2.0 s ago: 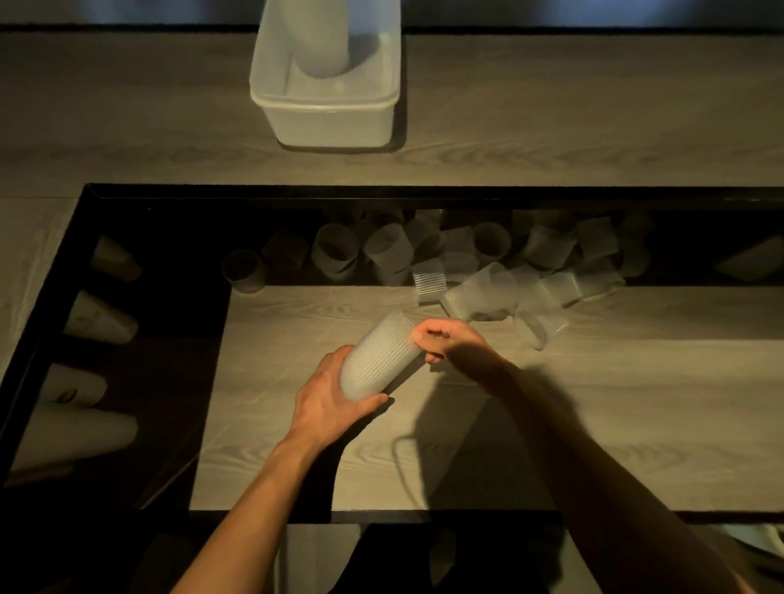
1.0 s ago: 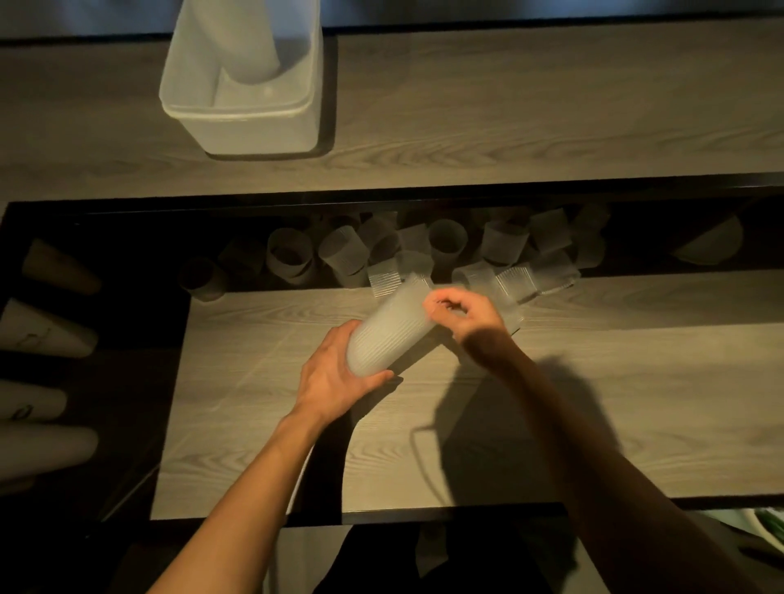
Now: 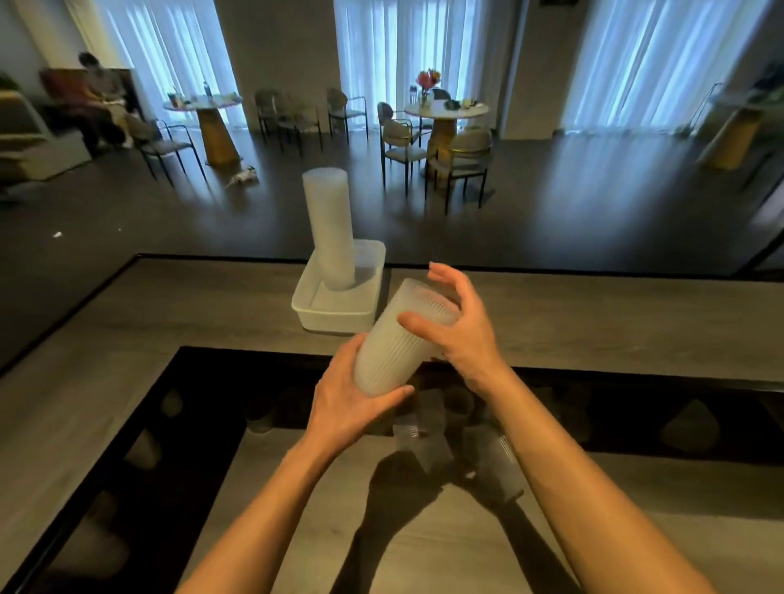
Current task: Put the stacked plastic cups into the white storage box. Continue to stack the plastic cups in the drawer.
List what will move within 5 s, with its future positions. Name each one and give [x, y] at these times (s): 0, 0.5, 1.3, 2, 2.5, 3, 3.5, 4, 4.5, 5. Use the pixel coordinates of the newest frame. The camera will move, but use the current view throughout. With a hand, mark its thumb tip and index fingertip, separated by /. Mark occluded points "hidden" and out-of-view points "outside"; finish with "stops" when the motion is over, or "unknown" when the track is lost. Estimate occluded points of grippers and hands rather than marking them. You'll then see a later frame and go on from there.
stack of ribbed plastic cups: [403, 338] [372, 210] [362, 219] [358, 250] [359, 251] [356, 251] [358, 251] [359, 247] [357, 253] [357, 253]
left hand: [412, 390]/[375, 334] [384, 263]/[342, 205] [365, 271]/[334, 243] [364, 285]/[336, 258] [338, 272]/[316, 247] [338, 255]/[317, 233] [335, 266]/[328, 255] [340, 256]/[333, 255] [343, 257]/[327, 242] [382, 359]/[373, 341]
right hand: [399, 316]/[429, 264] [353, 185]/[406, 116] [331, 187]/[363, 140] [326, 222]/[361, 181] [330, 225]/[363, 182] [329, 228]/[358, 183] [330, 229]/[359, 184] [327, 230]/[366, 179] [349, 226]/[367, 199] [414, 330]/[419, 315]

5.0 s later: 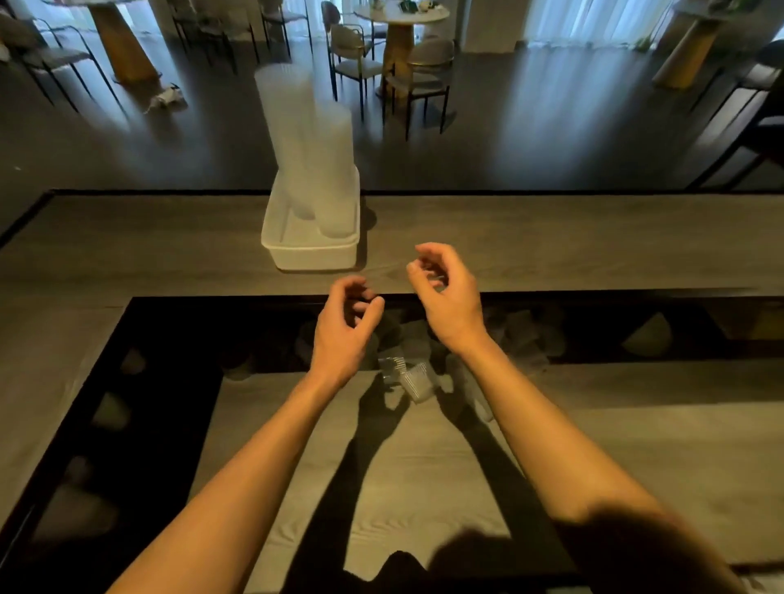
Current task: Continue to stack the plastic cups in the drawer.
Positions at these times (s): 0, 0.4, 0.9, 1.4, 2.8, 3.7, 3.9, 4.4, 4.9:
stack of ribbed plastic cups: hidden [433, 379] [433, 380] [441, 389] [459, 409] [469, 404] [480, 402] [519, 403] [564, 406]
ribbed translucent plastic cup: hidden [461, 366] [461, 366] [461, 366] [468, 375] [462, 399] [472, 399] hidden hidden
ribbed translucent plastic cup: hidden hidden hidden hidden [630, 304] [630, 304] [630, 304] [630, 304] [680, 369]
left hand: [379, 300]/[368, 282] [439, 385]/[424, 369] [451, 382]/[414, 392] [449, 383]/[431, 386] [478, 426]/[448, 388] [494, 423]/[459, 394] [502, 419]/[469, 391] [549, 418]/[514, 389] [584, 425]/[550, 389]
right hand: [413, 267]/[417, 251] [476, 375]/[478, 363] [493, 405]/[507, 388] [507, 399]/[499, 399] [489, 377]/[485, 361] [480, 390]/[480, 375] [488, 393]/[488, 382] [539, 397]/[531, 392] [586, 398]/[596, 372]

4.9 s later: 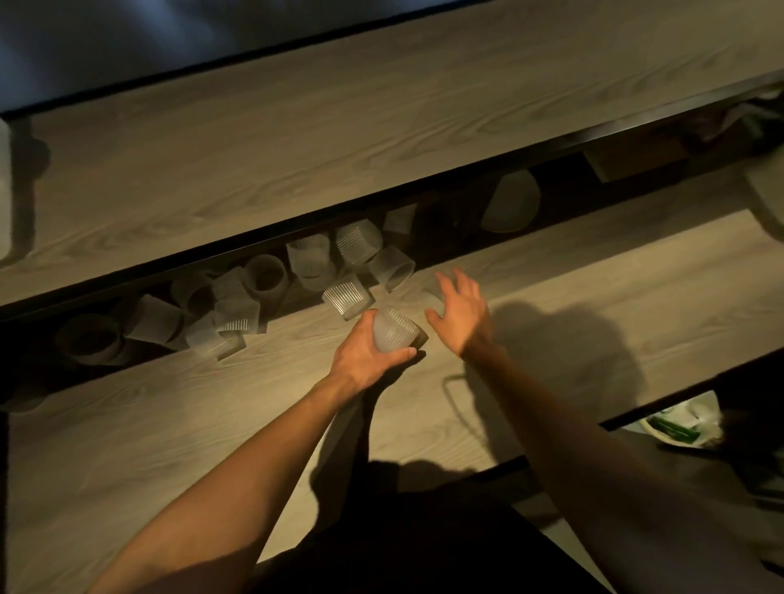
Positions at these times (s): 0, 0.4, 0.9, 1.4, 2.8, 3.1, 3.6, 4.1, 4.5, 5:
stack of ribbed plastic cups: [397, 331] [366, 332] [318, 346] [312, 345] [338, 315] [333, 319] [305, 338] [221, 381] [174, 390] [159, 401]
ribbed translucent plastic cup: [436, 303] [383, 297] hidden hidden hidden hidden hidden hidden hidden hidden
ribbed translucent plastic cup: [348, 296] [348, 296] [345, 300] [323, 321] hidden hidden hidden hidden hidden hidden
ribbed translucent plastic cup: [391, 267] [391, 267] [391, 267] [391, 267] [392, 267] [391, 268] [339, 316] hidden hidden hidden
ribbed translucent plastic cup: [236, 315] [236, 315] [236, 315] [236, 315] [236, 315] [236, 315] [236, 315] [238, 312] [206, 332] [173, 381]
left hand: [417, 348]/[384, 313] [383, 356]/[350, 314] [342, 363]/[306, 328] [335, 364]/[300, 334] [356, 334]/[324, 297] [355, 342]/[315, 302] [325, 361]/[296, 315] [241, 399]/[211, 361] [196, 408]/[158, 375] [184, 413]/[145, 381]
right hand: [429, 308]/[439, 273] [403, 301]/[394, 301] [337, 294]/[338, 289] [321, 311]/[334, 317] [373, 278]/[398, 251] [375, 286]/[404, 260] [310, 331]/[307, 297] [219, 334]/[228, 323] [204, 330]/[204, 332] [161, 389]/[161, 388]

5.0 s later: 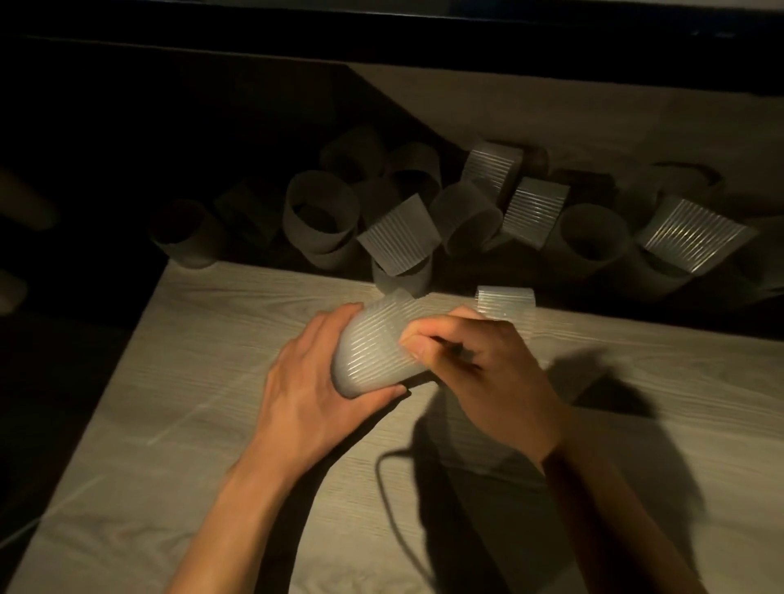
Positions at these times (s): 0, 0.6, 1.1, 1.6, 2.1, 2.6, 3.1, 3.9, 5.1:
stack of ribbed plastic cups: [375, 349] [367, 355] [355, 353] [334, 346] [364, 330] [407, 325] [397, 333] [325, 347] [315, 359]
ribbed translucent plastic cup: [505, 309] [472, 328] hidden hidden hidden hidden hidden hidden hidden
ribbed translucent plastic cup: [399, 235] [399, 235] [398, 237] [380, 273] hidden hidden hidden hidden hidden
ribbed translucent plastic cup: [535, 212] [535, 212] [535, 212] [535, 212] [535, 212] [494, 249] [442, 302] hidden hidden
ribbed translucent plastic cup: [403, 274] [403, 274] [403, 274] [403, 274] [403, 274] [403, 274] [403, 274] [399, 256] [379, 261]
left hand: [406, 391]/[364, 307] [385, 399]/[348, 314] [378, 403]/[331, 321] [362, 391]/[309, 308] [386, 380]/[339, 294] [424, 379]/[387, 287] [414, 384]/[376, 290] [351, 381]/[313, 319] [325, 371]/[319, 312]
right hand: [416, 336]/[398, 332] [445, 338]/[476, 279] [377, 272]/[402, 203] [359, 299]/[385, 291] [452, 285]/[467, 250] [480, 272]/[525, 230] [452, 303]/[447, 239] [395, 279]/[407, 247] [376, 250]/[371, 252]

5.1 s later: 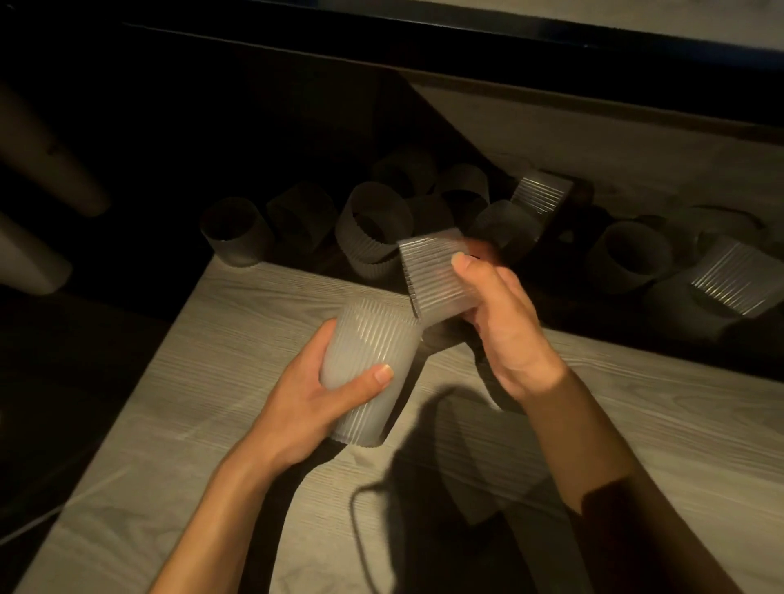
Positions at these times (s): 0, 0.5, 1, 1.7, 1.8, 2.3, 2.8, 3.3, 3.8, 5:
stack of ribbed plastic cups: [370, 367] [363, 360] [359, 353] [351, 321] [350, 323] [329, 326] [305, 328] [260, 331] [170, 343] [255, 331]
ribbed translucent plastic cup: [437, 276] [400, 271] [369, 251] [375, 274] [373, 283] hidden hidden hidden hidden hidden
ribbed translucent plastic cup: [374, 224] [374, 224] [374, 224] [374, 224] [374, 224] [374, 224] [365, 217] [276, 286] hidden hidden
ribbed translucent plastic cup: [236, 230] [236, 230] [236, 230] [236, 230] [236, 230] [236, 230] [236, 230] [236, 230] [233, 230] [214, 286]
ribbed translucent plastic cup: [301, 216] [301, 216] [301, 216] [301, 216] [301, 216] [301, 216] [301, 216] [301, 216] [301, 216] [310, 251]
left hand: [385, 380]/[372, 320] [381, 369]/[365, 311] [380, 360]/[360, 303] [372, 364]/[343, 292] [373, 366]/[344, 292] [356, 352]/[320, 289] [330, 359]/[294, 292] [290, 361]/[248, 300] [193, 360]/[155, 314] [282, 358]/[247, 301]
right hand: [444, 264]/[431, 265] [419, 286]/[423, 262] [381, 287]/[378, 291] [388, 290]/[375, 233] [376, 300]/[358, 245] [341, 249]/[370, 180] [351, 238]/[371, 184] [291, 251]/[261, 252] [228, 257]/[224, 236] [300, 254]/[313, 241]

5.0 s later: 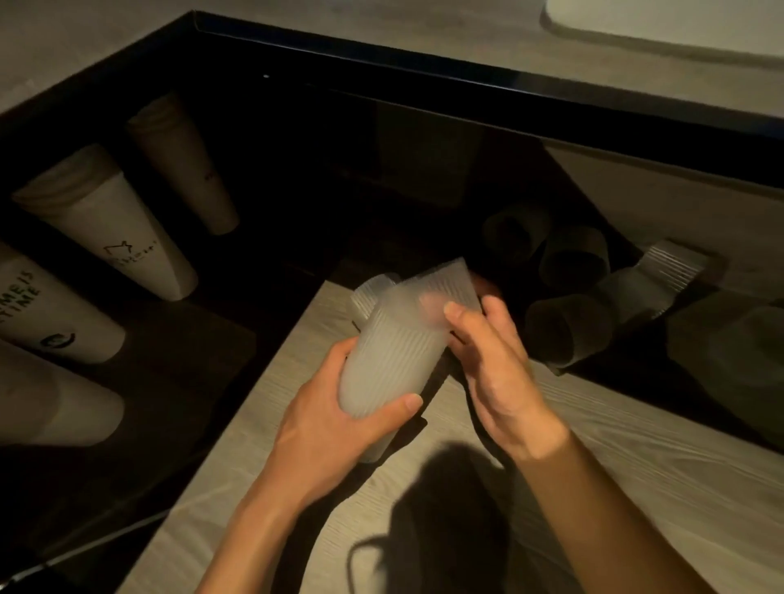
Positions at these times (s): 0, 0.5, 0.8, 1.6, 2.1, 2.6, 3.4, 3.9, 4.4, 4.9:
stack of ribbed plastic cups: [387, 374] [394, 391] [366, 391] [314, 404] [305, 403] [301, 409] [466, 396] [554, 392] [587, 381] [594, 361]
ribbed translucent plastic cup: [374, 296] [374, 296] [374, 296] [374, 296] [298, 313] [322, 303] hidden hidden hidden hidden
ribbed translucent plastic cup: [435, 298] [432, 309] [406, 292] [342, 347] hidden hidden hidden hidden hidden hidden
ribbed translucent plastic cup: [568, 329] [568, 329] [568, 329] [568, 329] [568, 329] [568, 329] [609, 332] [630, 333] [641, 333] hidden
left hand: [419, 409]/[375, 341] [425, 431]/[386, 355] [398, 430]/[362, 359] [344, 441]/[303, 362] [325, 437]/[295, 368] [325, 441]/[293, 371] [494, 454]/[447, 361] [582, 459]/[531, 360] [616, 455]/[564, 349] [619, 432]/[570, 343]
right hand: [443, 305]/[444, 290] [438, 338]/[454, 292] [418, 355]/[423, 304] [360, 349]/[341, 301] [325, 304]/[353, 269] [313, 296]/[327, 308] [582, 336]/[567, 293] [669, 330]/[670, 300] [654, 344]/[662, 323] [674, 311]/[701, 262]

